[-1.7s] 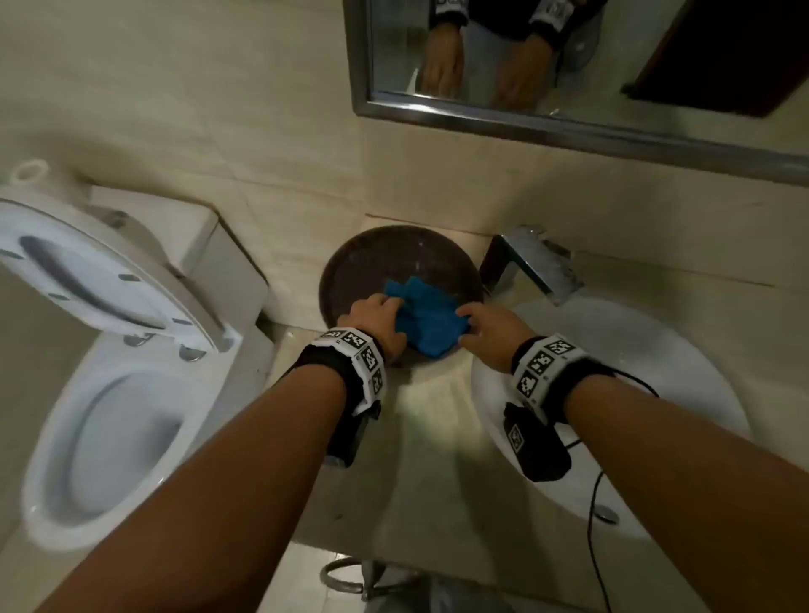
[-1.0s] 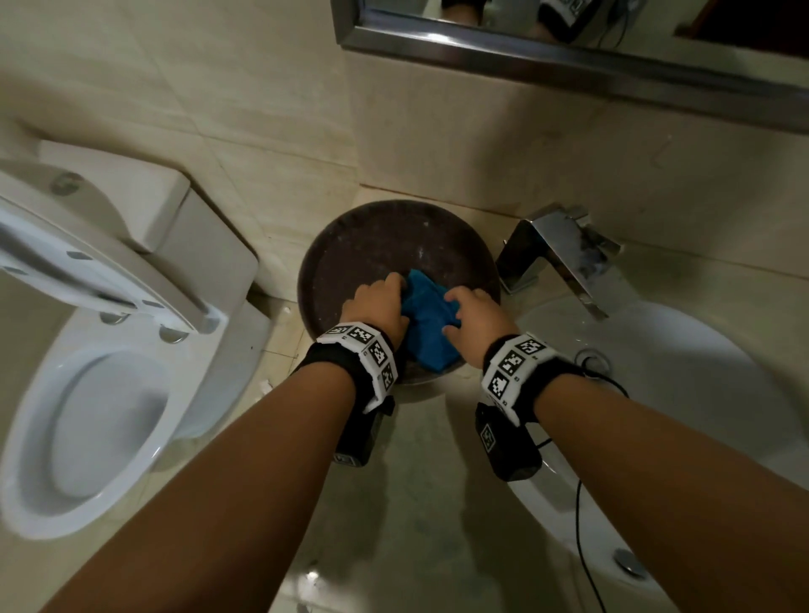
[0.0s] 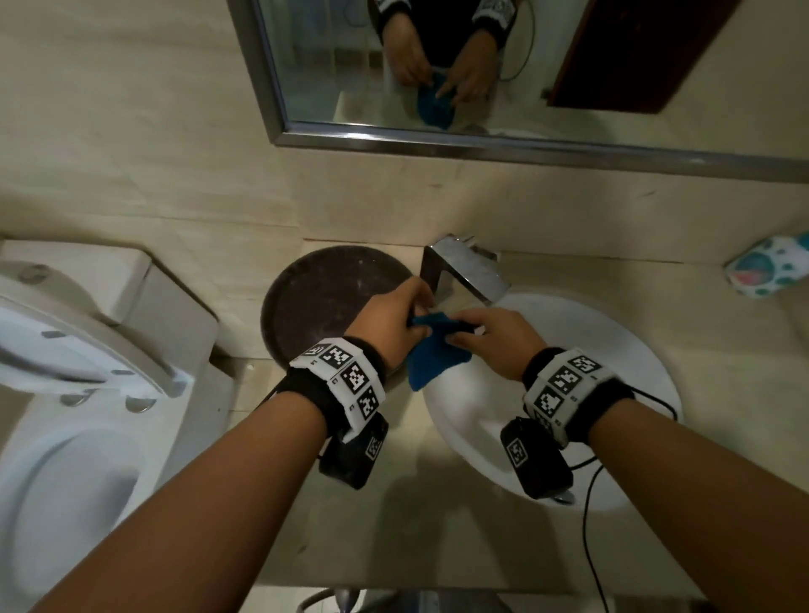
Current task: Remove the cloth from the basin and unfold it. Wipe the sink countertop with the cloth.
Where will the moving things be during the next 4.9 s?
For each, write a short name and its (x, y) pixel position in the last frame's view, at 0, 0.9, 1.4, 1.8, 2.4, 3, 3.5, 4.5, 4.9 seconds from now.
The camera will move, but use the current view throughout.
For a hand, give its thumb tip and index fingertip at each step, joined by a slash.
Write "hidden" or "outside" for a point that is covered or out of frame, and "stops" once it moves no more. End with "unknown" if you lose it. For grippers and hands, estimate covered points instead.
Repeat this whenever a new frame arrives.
blue cloth: (436, 348) (616, 320) (662, 299) (672, 285) (647, 292) (637, 280) (602, 304) (522, 275) (515, 271)
left hand: (428, 326)/(432, 303) (593, 316)/(605, 302) (621, 310)/(623, 309) (623, 279)/(601, 244) (637, 267)/(647, 262) (614, 275)/(608, 255) (546, 308)/(529, 279) (500, 278)/(478, 271) unknown
right hand: (450, 333)/(438, 322) (637, 294)/(628, 291) (688, 272)/(687, 270) (700, 272)/(701, 269) (658, 252)/(652, 250) (641, 248)/(640, 247) (614, 271)/(616, 271) (521, 281)/(509, 258) (514, 275)/(499, 257)

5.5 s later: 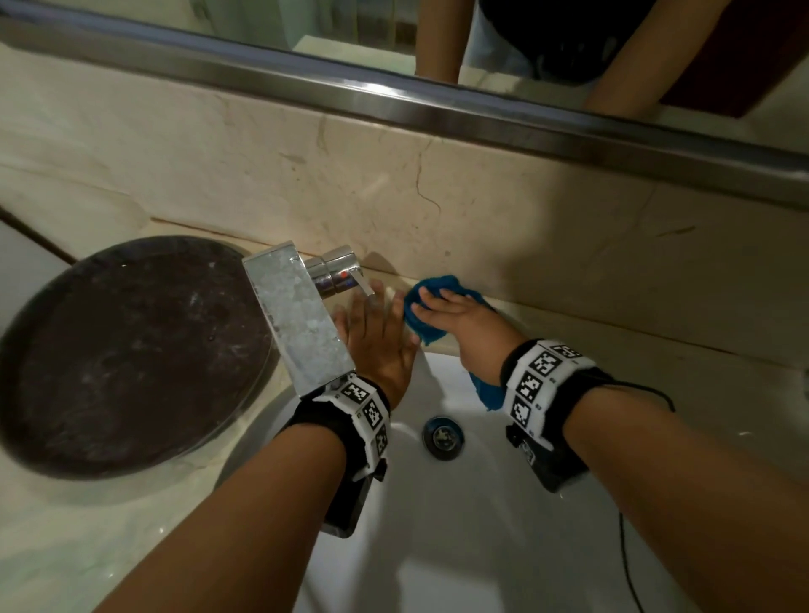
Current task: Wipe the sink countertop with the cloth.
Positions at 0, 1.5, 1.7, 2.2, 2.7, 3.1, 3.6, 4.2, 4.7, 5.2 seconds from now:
blue cloth: (440, 311) (444, 299) (475, 314) (468, 313) (471, 320) (475, 328) (428, 304) (457, 310) (472, 311) (473, 306)
left hand: (417, 335)/(391, 310) (423, 335)/(399, 301) (418, 341)/(395, 316) (417, 346)/(392, 327) (418, 332)/(396, 287) (420, 336)/(392, 290) (421, 335)/(391, 289) (426, 337)/(394, 296) (422, 332)/(391, 287) (424, 333)/(392, 287)
right hand: (462, 341)/(412, 294) (445, 326)/(405, 293) (489, 344)/(452, 303) (467, 333)/(444, 310) (455, 341)/(458, 309) (461, 329)/(459, 305) (422, 316)/(406, 288) (457, 338)/(449, 317) (489, 344)/(448, 306) (482, 334)/(442, 298)

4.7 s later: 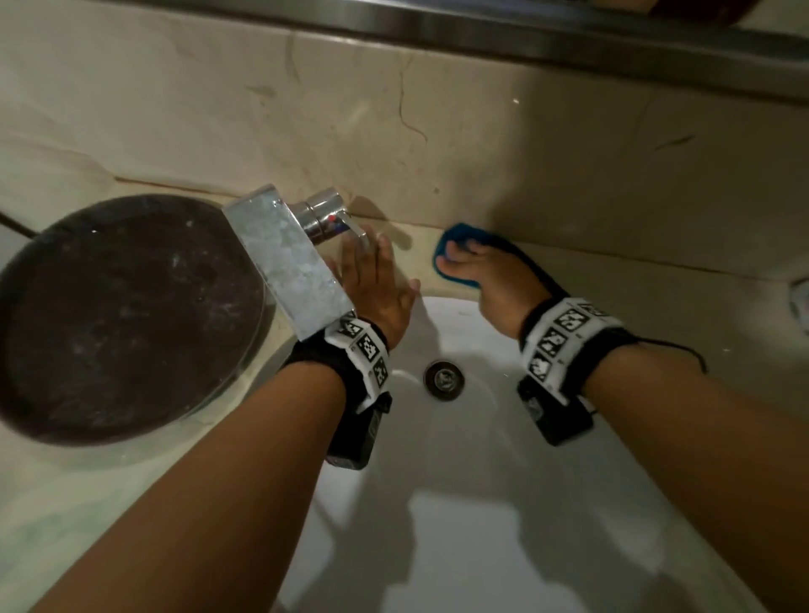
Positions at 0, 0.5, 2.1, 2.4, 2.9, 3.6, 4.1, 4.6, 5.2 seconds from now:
blue cloth: (466, 252) (467, 246) (442, 253) (517, 263) (552, 278) (533, 278) (546, 278) (495, 280) (532, 290)
left hand: (417, 276)/(382, 233) (420, 276)/(383, 233) (417, 279)/(378, 239) (425, 274)/(385, 232) (461, 276)/(443, 230) stops
right hand: (485, 283)/(441, 249) (478, 273)/(435, 240) (455, 284)/(408, 247) (538, 293)/(501, 253) (554, 283)/(545, 264) (513, 299)/(476, 264) (511, 292)/(488, 256) (507, 292)/(493, 262) (544, 306)/(528, 250)

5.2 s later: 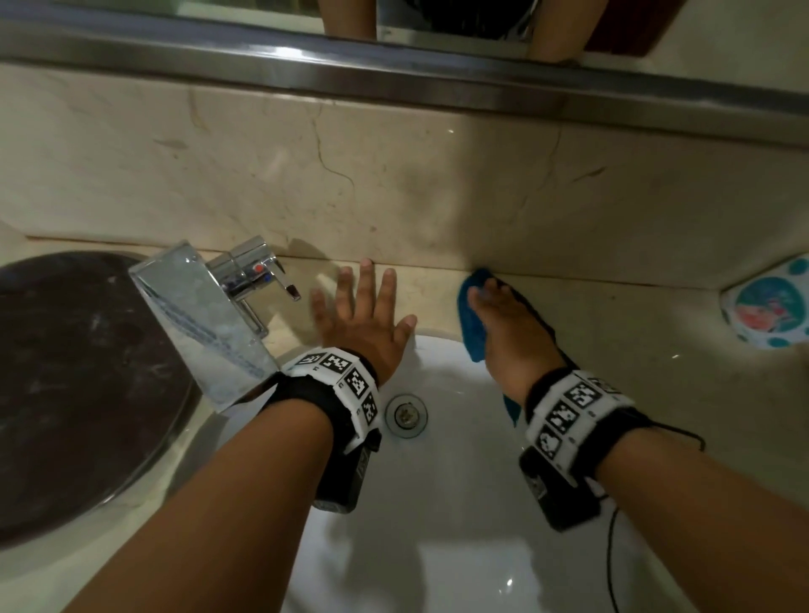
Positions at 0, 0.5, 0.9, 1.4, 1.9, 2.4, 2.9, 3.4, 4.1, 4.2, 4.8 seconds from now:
blue cloth: (480, 319) (491, 323) (518, 339) (528, 344) (500, 333) (435, 303) (482, 322) (520, 346) (485, 308) (477, 302) (452, 299)
right hand: (493, 334)/(473, 279) (493, 332)/(484, 269) (530, 326)/(501, 275) (529, 330)/(505, 286) (512, 331)/(478, 290) (436, 322)/(399, 278) (479, 321)/(461, 278) (510, 328)/(499, 309) (498, 322)/(481, 290) (478, 312)/(472, 280) (452, 313)/(438, 280)

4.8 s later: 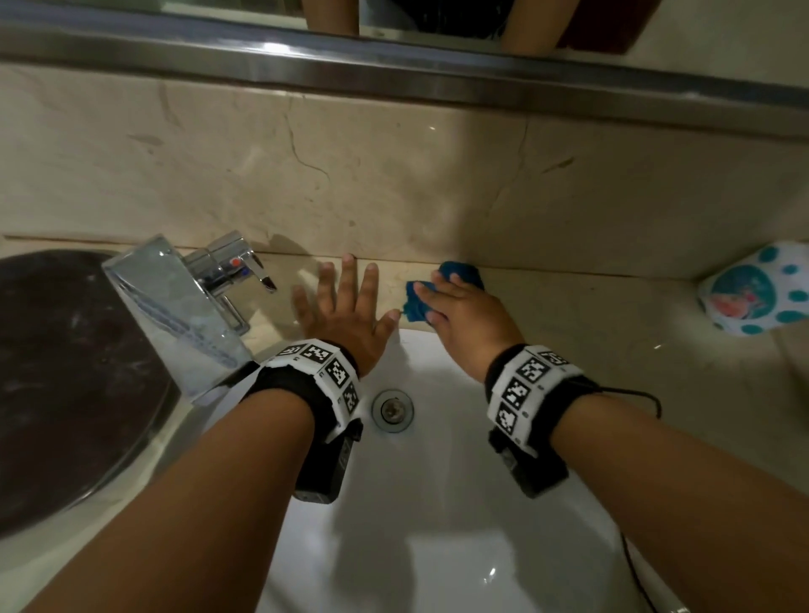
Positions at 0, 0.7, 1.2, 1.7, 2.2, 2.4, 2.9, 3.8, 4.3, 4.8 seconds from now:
blue cloth: (434, 292) (464, 285) (429, 289) (482, 299) (488, 294) (521, 296) (511, 303) (512, 311) (537, 339) (533, 328)
left hand: (394, 306)/(370, 261) (392, 307)/(370, 261) (391, 308)/(370, 262) (433, 311)/(415, 264) (467, 319)/(454, 271) stops
right hand: (433, 305)/(420, 273) (470, 305)/(447, 272) (428, 305)/(413, 276) (489, 326)/(464, 289) (482, 308)/(478, 277) (523, 306)/(513, 277) (506, 304)/(503, 286) (519, 313)/(503, 290) (547, 352)/(523, 325) (539, 348)/(525, 306)

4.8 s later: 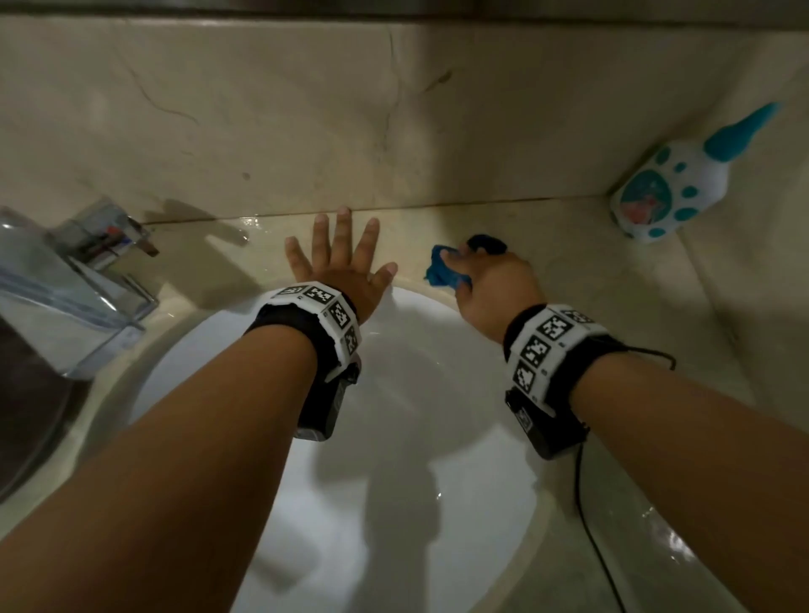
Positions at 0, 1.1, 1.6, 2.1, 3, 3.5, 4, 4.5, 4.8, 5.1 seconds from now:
blue cloth: (454, 262) (466, 269) (431, 233) (468, 239) (481, 272) (451, 249) (464, 241) (487, 240) (496, 277) (522, 231)
left hand: (392, 262)/(371, 217) (435, 279)/(391, 214) (435, 277)/(392, 214) (435, 302)/(391, 216) (428, 266)/(392, 214) stops
right hand: (461, 280)/(445, 241) (477, 279)/(459, 255) (428, 220)/(444, 225) (459, 229)/(471, 232) (477, 277)/(489, 251) (464, 261)/(449, 232) (477, 259)/(464, 220) (488, 256)/(488, 225) (503, 291)/(491, 265) (524, 250)/(525, 215)

